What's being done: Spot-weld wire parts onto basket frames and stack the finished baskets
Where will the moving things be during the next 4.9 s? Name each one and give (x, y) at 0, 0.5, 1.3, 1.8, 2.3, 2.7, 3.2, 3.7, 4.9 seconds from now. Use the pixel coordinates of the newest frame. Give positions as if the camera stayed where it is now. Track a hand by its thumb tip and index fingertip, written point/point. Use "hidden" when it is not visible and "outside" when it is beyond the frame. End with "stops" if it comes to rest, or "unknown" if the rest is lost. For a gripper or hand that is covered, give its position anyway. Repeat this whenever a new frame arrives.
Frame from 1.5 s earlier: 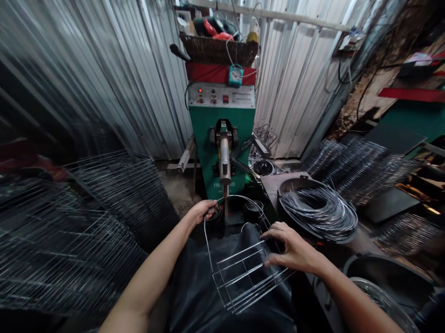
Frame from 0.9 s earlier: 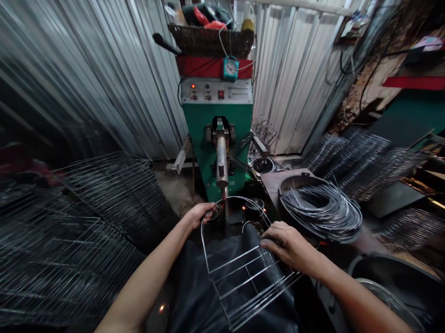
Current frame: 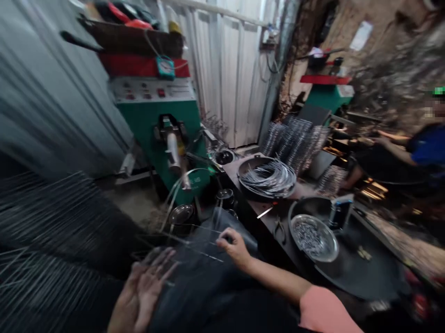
wire basket with arched handle: (191, 236) (169, 249) (177, 231) (172, 234) (174, 230) (187, 236) (176, 241) (175, 243) (172, 230)
small metal pin: hidden hidden (212, 206) (191, 202) (194, 205) (198, 207) (202, 210) (190, 214) (191, 197)
left hand: (143, 261)/(157, 258) (166, 258)/(161, 261) (175, 238)/(170, 243) (170, 247)/(167, 253) (173, 264)/(172, 261) (180, 245)/(178, 241) (171, 255)/(169, 255) (176, 236)/(164, 227) (190, 203)/(186, 204)
right hand: (213, 239)/(218, 244) (298, 233)/(302, 236) (211, 205)/(216, 208) (190, 200)/(196, 207) (180, 224)/(186, 228) (198, 235)/(202, 240) (201, 209)/(204, 217) (190, 212)/(195, 220) (192, 194)/(195, 202)

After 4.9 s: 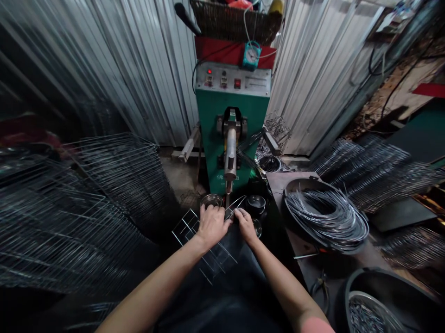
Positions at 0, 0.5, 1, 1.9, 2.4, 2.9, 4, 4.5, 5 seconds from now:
wire basket with arched handle: (205, 242) (206, 240) (206, 226) (206, 220) (202, 223) (210, 238) (196, 251) stops
small metal pin: (233, 211) (233, 210) (232, 200) hidden hidden hidden hidden hidden hidden
left hand: (230, 218)/(225, 217) (230, 218)/(225, 216) (229, 207)/(225, 204) (229, 201)/(223, 200) (225, 198)/(220, 197) (197, 253)/(192, 233) (191, 305)/(195, 307) unknown
right hand: (235, 209)/(235, 218) (235, 209)/(235, 219) (234, 199)/(234, 206) (229, 237)/(226, 243) (228, 228)/(222, 236) (227, 236)/(225, 246) (213, 267)/(219, 243) (372, 329)/(362, 314) (355, 304)/(355, 309)

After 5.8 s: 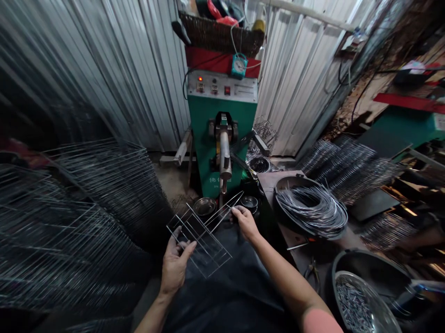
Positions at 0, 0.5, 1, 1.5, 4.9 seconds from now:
wire basket with arched handle: (201, 238) (204, 231) (204, 222) (204, 220) hidden
small metal pin: (230, 207) (229, 203) (227, 195) (227, 195) hidden
left hand: (195, 241)/(180, 225) (198, 234)/(185, 221) (198, 221)/(187, 212) (198, 217)/(186, 210) (5, 275)/outside
right hand: (232, 208)/(231, 213) (232, 204)/(231, 208) (229, 196)/(228, 200) (229, 202)/(227, 203) unknown

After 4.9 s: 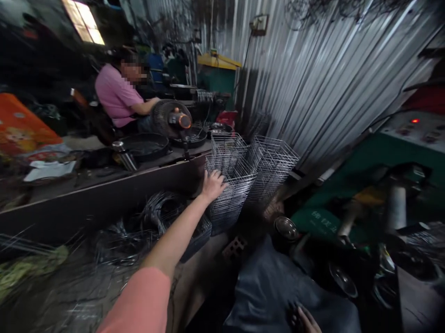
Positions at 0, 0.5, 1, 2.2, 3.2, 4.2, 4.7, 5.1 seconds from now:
rectangular wire basket frame: (233, 169) (237, 161) (249, 150) (334, 301) (330, 289) hidden hidden (324, 279)
left hand: (227, 184)/(225, 180) (221, 153)/(221, 157) (238, 146)/(233, 152) (228, 179)/(229, 175) (308, 269)/(302, 246) unknown

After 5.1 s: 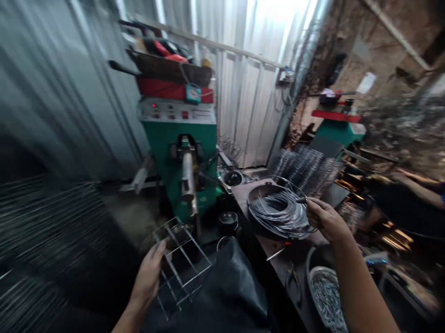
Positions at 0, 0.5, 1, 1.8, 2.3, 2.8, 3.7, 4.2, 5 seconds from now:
rectangular wire basket frame: (177, 264) (171, 283) (178, 283) (169, 276) (176, 242) (182, 234) stops
pair of curved handle wires: (291, 190) (195, 238) (198, 250) (200, 242) (204, 221) (202, 214) (203, 212) (204, 214) (215, 212)
left hand: (169, 242)/(170, 240) (141, 262)/(168, 259) (175, 269)/(173, 273) (163, 270)/(160, 257) (173, 236)/(169, 228) (178, 227)/(174, 221) (179, 223)/(175, 218) stops
right hand: (306, 202)/(302, 205) (223, 232)/(220, 235) (215, 237)/(214, 243) (207, 225)/(210, 225) (209, 216)/(208, 217) (208, 213)/(206, 214) (204, 210)/(204, 212) (204, 209)/(204, 211) (226, 203)/(229, 207)

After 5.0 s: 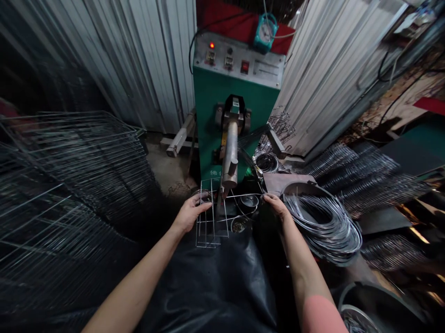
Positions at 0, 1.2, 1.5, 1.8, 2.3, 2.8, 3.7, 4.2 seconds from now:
pair of curved handle wires: (250, 203) (247, 205) (248, 206) (251, 207) (244, 217) (249, 208) (241, 201) (237, 199)
right hand: (263, 197)/(264, 201) (263, 200)/(263, 202) (263, 200)/(261, 199) (264, 200)/(266, 196) (253, 215)/(252, 216) unknown

